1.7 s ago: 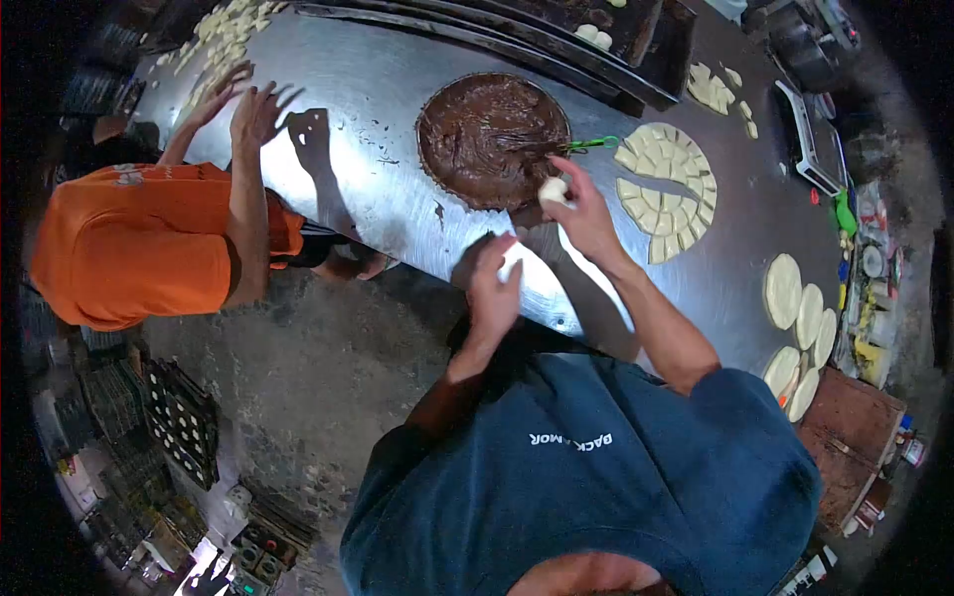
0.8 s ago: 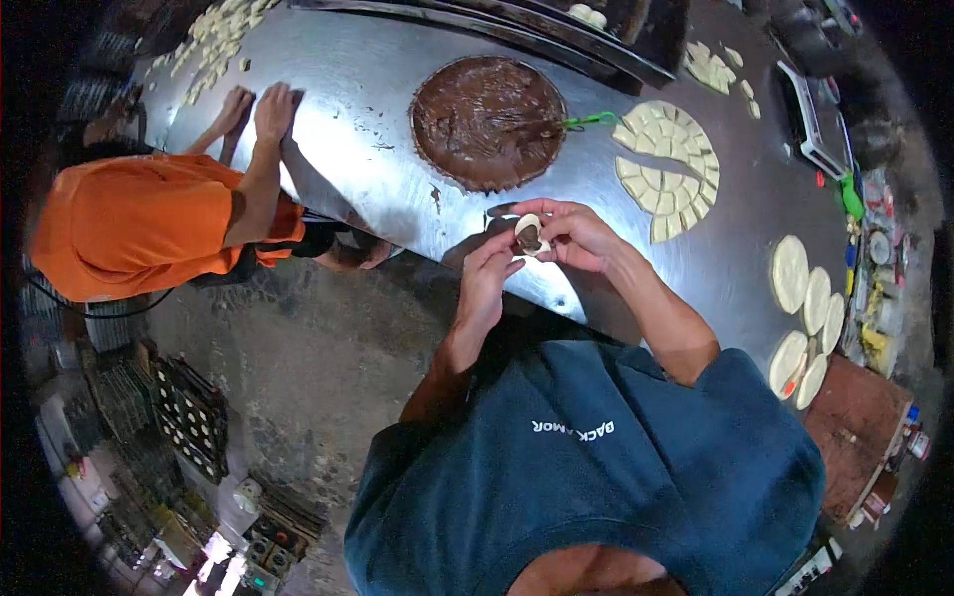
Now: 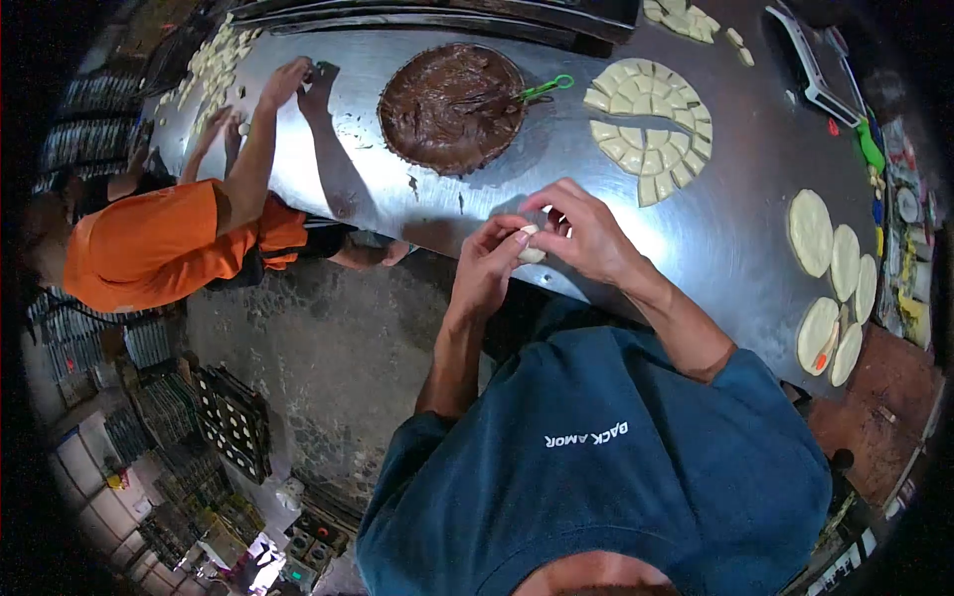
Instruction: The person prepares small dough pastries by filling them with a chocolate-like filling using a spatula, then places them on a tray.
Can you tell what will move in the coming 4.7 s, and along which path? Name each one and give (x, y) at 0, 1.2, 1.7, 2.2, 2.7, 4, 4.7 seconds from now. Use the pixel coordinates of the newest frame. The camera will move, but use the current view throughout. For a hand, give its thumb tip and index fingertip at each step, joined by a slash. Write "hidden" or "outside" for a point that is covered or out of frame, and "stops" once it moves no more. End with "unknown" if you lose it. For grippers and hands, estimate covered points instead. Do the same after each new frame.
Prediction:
small filled dough piece: (531, 244) hidden hidden (609, 210) hidden (580, 196) (580, 196)
small filled dough piece: (647, 191) (659, 199) (529, 227) (494, 223) (605, 225) (491, 167) (571, 229)
left hand: (517, 234)/(523, 223) (653, 207)/(646, 202) (535, 220)/(534, 200) (494, 219)/(490, 206) (600, 216)/(602, 206) (463, 203)/(463, 190) (559, 234)/(559, 219)
right hand: (534, 231)/(531, 220) (672, 277)/(670, 273) (697, 253)/(697, 254) (615, 220)/(623, 198) (614, 229)/(613, 216) (498, 164)/(476, 147) (588, 246)/(582, 223)

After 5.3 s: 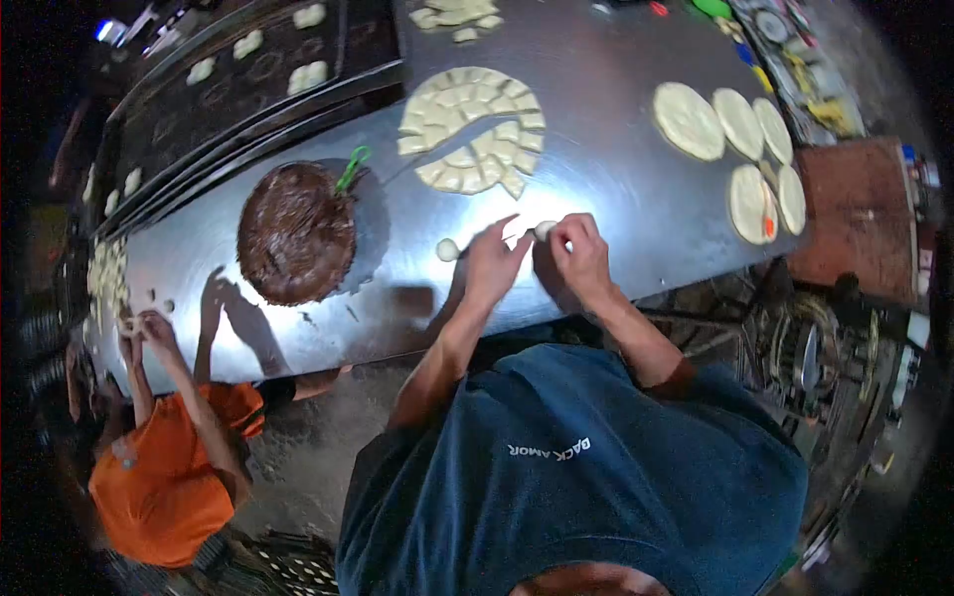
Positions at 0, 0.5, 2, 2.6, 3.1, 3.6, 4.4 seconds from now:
small filled dough piece: (546, 231) hidden (446, 250) stops
small filled dough piece: (514, 183) (521, 204) (467, 279) (348, 248) (328, 257) (420, 290) (374, 317)
left hand: (522, 235)/(511, 215) (517, 208)/(507, 211) (454, 285)/(451, 268) (398, 333)/(381, 313) (352, 359)/(351, 346) (397, 317)/(400, 308) (374, 323)/(360, 304)
right hand: (555, 242)/(556, 233) (577, 248)/(572, 245) (476, 283)/(468, 261) (354, 256)/(331, 233) (334, 249)/(315, 255) (432, 291)/(409, 279) (380, 324)/(372, 314)

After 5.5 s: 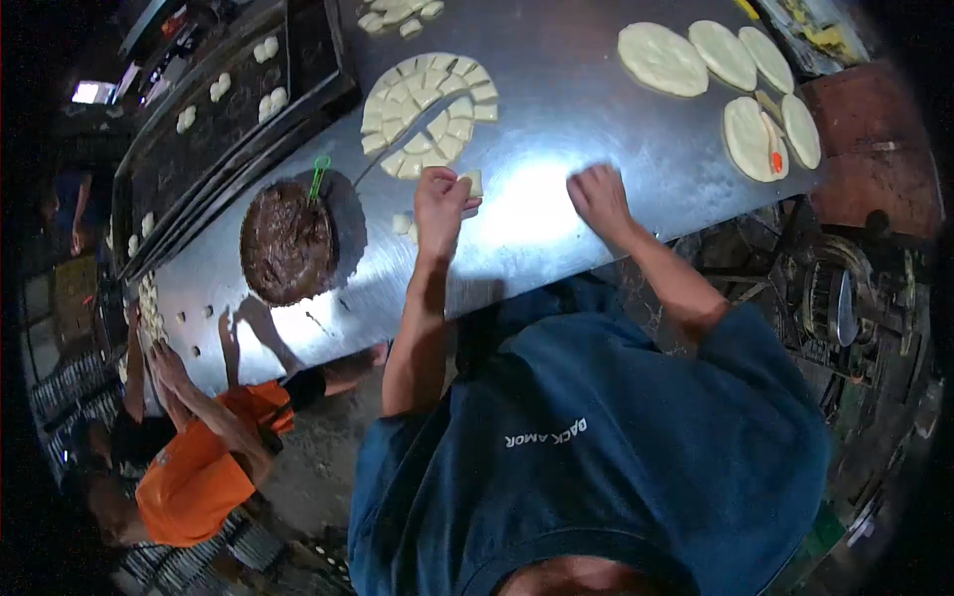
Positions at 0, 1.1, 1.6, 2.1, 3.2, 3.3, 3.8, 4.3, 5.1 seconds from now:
small filled dough piece: (471, 185) (389, 286) (426, 253) (291, 264) (390, 270) (379, 271) (325, 292) (380, 253) hidden
left hand: (464, 178)/(461, 177) (389, 286)/(386, 275) (413, 263)/(419, 246) (355, 335)/(346, 320) (389, 292)/(384, 282) (383, 291)/(379, 278) (330, 299)/(326, 285) (384, 255)/(386, 242) (411, 316)/(413, 305)
right hand: (563, 185)/(563, 181) (416, 238)/(398, 209) (425, 247)/(417, 231) (307, 259)/(277, 262) (410, 269)/(388, 248) (401, 275)/(375, 251) (334, 287)/(328, 282) (388, 255)/(384, 246) (533, 199)/(529, 196)

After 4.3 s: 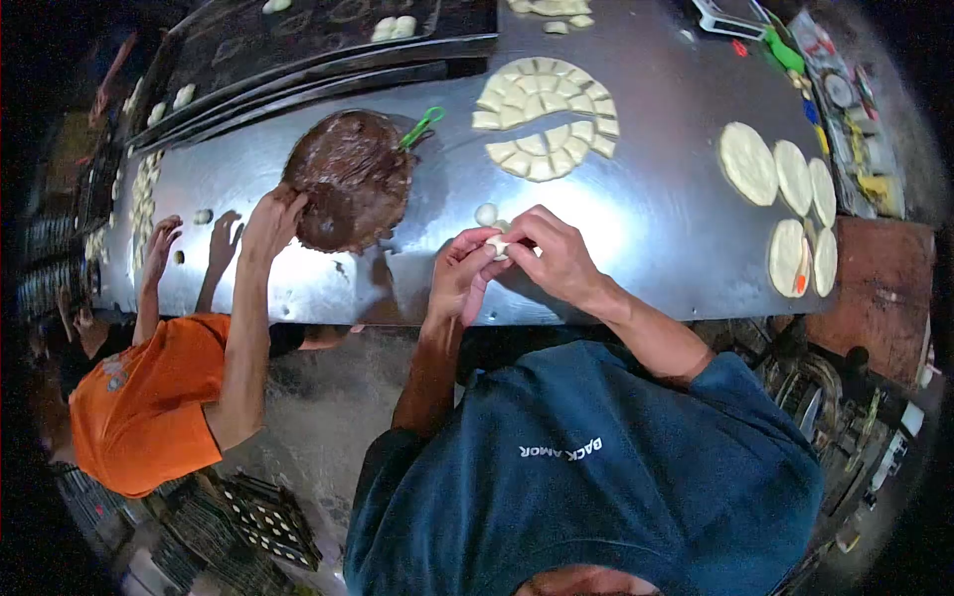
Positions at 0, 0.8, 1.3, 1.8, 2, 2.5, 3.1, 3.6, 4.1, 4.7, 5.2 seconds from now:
small filled dough piece: (486, 215) (486, 215) (486, 215) (489, 217) (490, 218) (503, 216) hidden hidden (349, 41) (387, 25) (387, 25)
small filled dough piece: (501, 226) (501, 226) (501, 226) (501, 226) (502, 233) (502, 234) hidden hidden hidden (382, 36) (382, 36)
small filled dough piece: (521, 225) (521, 225) (521, 225) (521, 225) (516, 228) (516, 231) hidden hidden hidden (402, 34) (402, 34)
small filled dough piece: (499, 246) hidden hidden (523, 194) (508, 211) (511, 215) hidden hidden hidden (406, 23) (406, 23)
left hand: (489, 246)/(495, 233) (478, 314)/(478, 302) (465, 267)/(458, 256) (495, 218)/(484, 174) (492, 223)/(479, 177) (507, 238)/(491, 184) (416, 316)/(401, 292) (424, 333)/(418, 318) (328, 310)/(325, 292) (348, 240)/(344, 207) (553, 24)/(532, 13)
right hand: (510, 252)/(508, 240) (617, 244)/(614, 239) (609, 201)/(610, 198) (527, 201)/(527, 176) (512, 209)/(503, 188) (527, 235)/(506, 200) (495, 250)/(487, 204) (530, 268)/(518, 252) (332, 61)/(330, 48) (375, 42)/(381, 13) (623, 23)/(636, 16)

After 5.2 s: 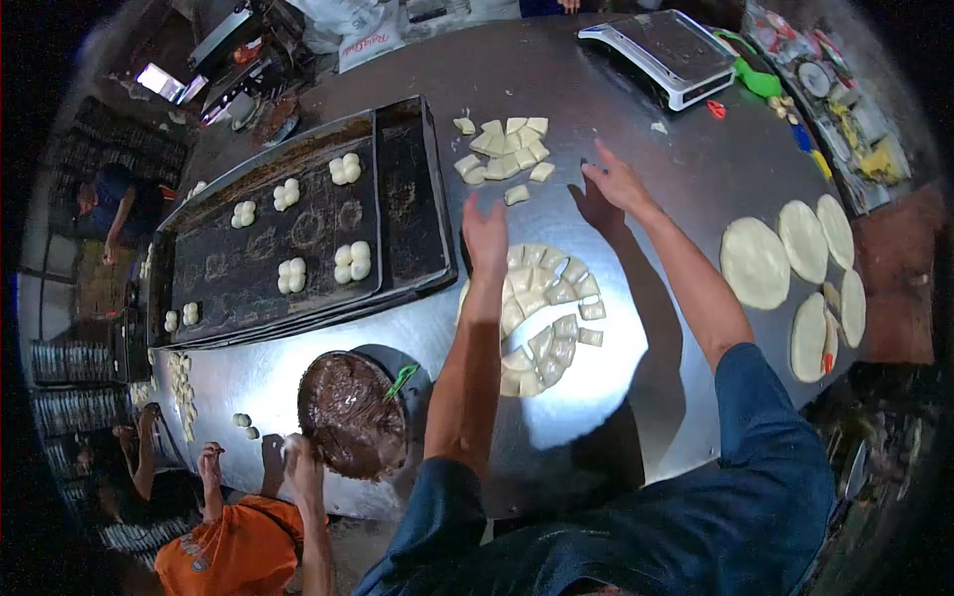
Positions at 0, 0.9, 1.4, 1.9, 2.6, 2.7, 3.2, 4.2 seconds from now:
bunch of cut dough pieces: (504, 149) (509, 151) (542, 255) (494, 448) stops
small filled dough piece: (517, 195) (517, 195) (517, 195) (537, 210) (479, 439) (481, 469) (539, 493) (370, 439)
left hand: (506, 207)/(483, 194) (496, 139)/(488, 134) (525, 271)/(513, 247) (438, 477)/(427, 461) (465, 497)/(453, 470) (479, 504)/(469, 474) (532, 528)/(523, 512) (422, 542)/(413, 530)
right hand: (583, 168)/(596, 144) (524, 141)/(530, 113) (576, 281)/(545, 236) (539, 230)/(550, 215) (478, 465)/(486, 451) (482, 493)/(486, 483) (551, 525)/(544, 516) (371, 462)/(346, 456)

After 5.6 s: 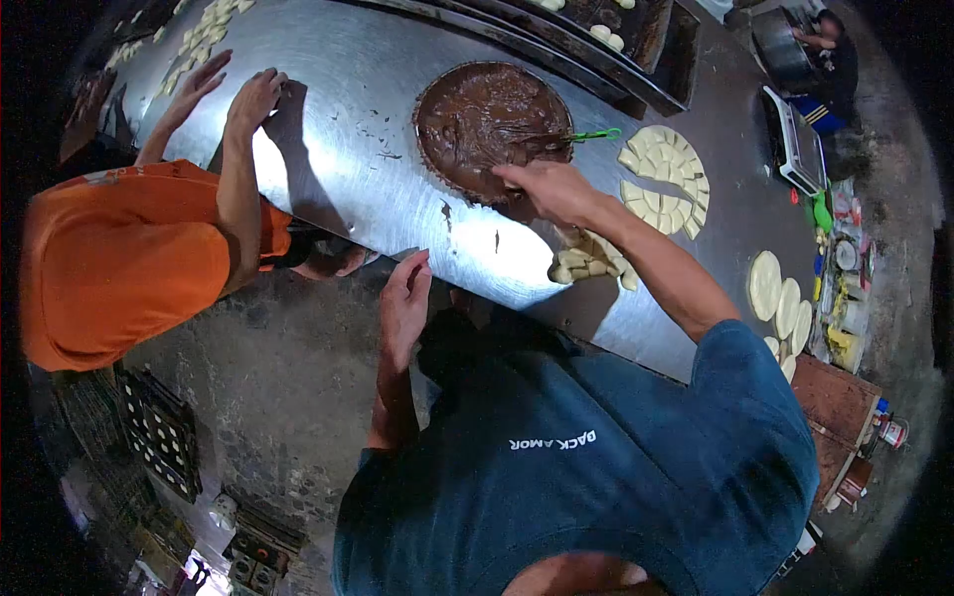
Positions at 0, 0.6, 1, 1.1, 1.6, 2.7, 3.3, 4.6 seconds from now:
small filled dough piece: (511, 182) (546, 275) (608, 300) (614, 313) (585, 275) (659, 322) hidden (697, 288)
small cut dough piece: hidden hidden hidden hidden (572, 236) (572, 236) (540, 253) (632, 305)
left hand: (426, 268)/(424, 253) (534, 288)/(540, 275) (598, 317)/(598, 302) (605, 327)/(602, 311) (584, 280)/(578, 267) (667, 334)/(667, 316) (557, 250)/(549, 238) (637, 309)/(635, 297)
right hand: (530, 190)/(504, 171) (568, 280)/(545, 253) (628, 316)/(620, 289) (635, 329)/(637, 299) (612, 290)/(611, 276) (676, 333)/(680, 333) (673, 324)/(672, 322) (662, 310)/(662, 290)

